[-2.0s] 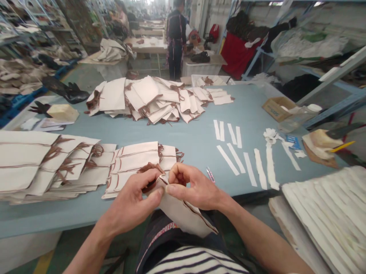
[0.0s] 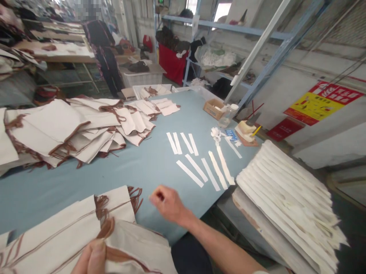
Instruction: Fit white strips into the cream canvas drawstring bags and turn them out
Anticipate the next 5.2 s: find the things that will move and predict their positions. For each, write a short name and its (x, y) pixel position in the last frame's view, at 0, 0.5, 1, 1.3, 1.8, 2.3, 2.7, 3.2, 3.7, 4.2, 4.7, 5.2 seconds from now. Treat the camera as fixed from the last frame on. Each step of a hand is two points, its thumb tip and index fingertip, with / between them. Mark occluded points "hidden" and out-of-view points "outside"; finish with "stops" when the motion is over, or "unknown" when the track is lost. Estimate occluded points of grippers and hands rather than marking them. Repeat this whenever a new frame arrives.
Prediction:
cream canvas bag with brown lining: hidden hidden (127, 252) outside outside outside outside outside outside outside outside outside
white fabric strip: (190, 173) (184, 168) (159, 192) (110, 247) outside outside outside outside outside outside outside outside
right hand: (151, 198)/(155, 199) (178, 165)/(181, 162) (149, 183)/(149, 186) (63, 272)/(87, 266) outside outside outside outside outside outside unknown

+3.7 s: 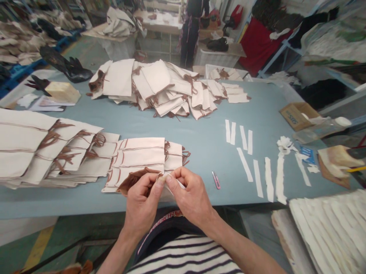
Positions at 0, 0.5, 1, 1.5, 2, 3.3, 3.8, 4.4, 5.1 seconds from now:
cream canvas bag with brown lining: (163, 192) (163, 193) (200, 218) (200, 230) (175, 233) (165, 230) (163, 229) (172, 228) (157, 230)
white fabric strip: (176, 183) (182, 216) (209, 233) (204, 241) hidden (190, 263) (185, 249) (181, 245) outside
left hand: (163, 179)/(163, 186) (159, 180)/(159, 191) (174, 190)/(173, 202) (171, 198)/(169, 213) (181, 194)/(180, 206) (175, 194)/(170, 197) (161, 200)/(174, 198) (160, 203)/(179, 199) (167, 216)/(156, 222)
right hand: (166, 176)/(171, 186) (182, 228)/(201, 236) (170, 199)/(182, 192) (175, 198)/(182, 201) (189, 204)/(178, 168) (185, 205)/(186, 204) (176, 203)/(183, 203) (176, 198)/(177, 201) (178, 209)/(178, 219)

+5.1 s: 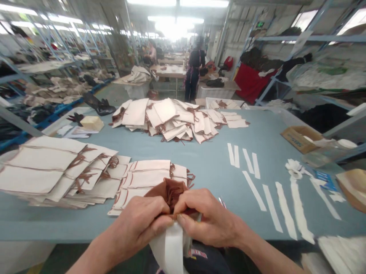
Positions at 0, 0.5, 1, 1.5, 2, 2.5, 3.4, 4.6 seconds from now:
cream canvas bag with brown lining: (163, 232) (181, 198) (191, 210) (191, 239) (202, 254) (201, 262) (193, 269) (179, 247)
white fabric strip: (174, 250) (172, 252) (170, 254) (168, 256) hidden hidden hidden hidden
right hand: (180, 217)/(180, 225) (180, 222)/(182, 220) (191, 227)/(189, 225) (199, 213)/(198, 210) (194, 213)/(197, 209) (193, 226)/(204, 215) (192, 221)/(196, 223) (184, 207)/(186, 209)

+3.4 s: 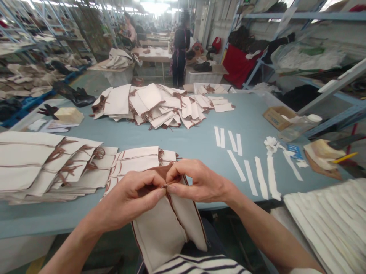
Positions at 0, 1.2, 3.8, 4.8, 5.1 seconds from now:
cream canvas bag with brown lining: (167, 222) (158, 211) (155, 186) (174, 211) (182, 215)
left hand: (163, 188)/(162, 200) (150, 178)/(157, 180) unknown
right hand: (167, 187)/(171, 189) (163, 180)/(165, 181) (159, 173)/(166, 170) (156, 193)/(170, 177) (164, 196)/(174, 180)

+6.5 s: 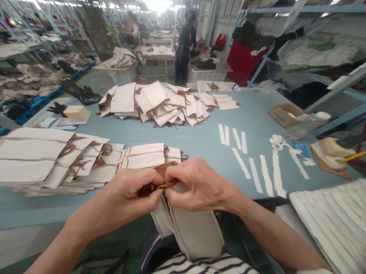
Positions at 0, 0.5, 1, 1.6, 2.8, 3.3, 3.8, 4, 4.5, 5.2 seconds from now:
cream canvas bag with brown lining: (189, 222) (192, 213) (202, 208) (191, 204) (182, 190) (189, 191) (191, 191) (192, 193) (187, 196) (184, 200)
left hand: (157, 188)/(161, 197) (161, 179)/(166, 183) (172, 175)/(180, 174) (169, 174)/(170, 182) (156, 160)/(148, 176) (172, 164)/(174, 170) (182, 165)/(182, 176) (182, 166)/(183, 177) (174, 165)/(175, 180) (174, 174)/(173, 187)
right hand: (170, 191)/(176, 192) (173, 181)/(178, 183) (184, 175)/(188, 178) (179, 176)/(181, 178) (191, 146)/(196, 156) (175, 166)/(181, 163) (183, 169)/(187, 162) (183, 169)/(188, 165) (185, 167)/(182, 168) (178, 178)/(185, 179)

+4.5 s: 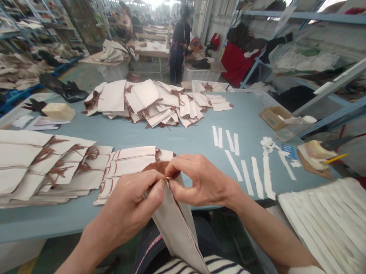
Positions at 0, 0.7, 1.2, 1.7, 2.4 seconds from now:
cream canvas bag with brown lining: (174, 221) (171, 225) (174, 225) (172, 218) (173, 193)
left hand: (160, 182)/(162, 199) (161, 193)/(160, 208) (165, 191)/(168, 206) (164, 185)/(162, 197) (161, 169)/(160, 182)
right hand: (174, 183)/(170, 185) (166, 198)/(173, 198) (174, 189)/(175, 192) (163, 184)/(171, 187) (163, 170)/(166, 172)

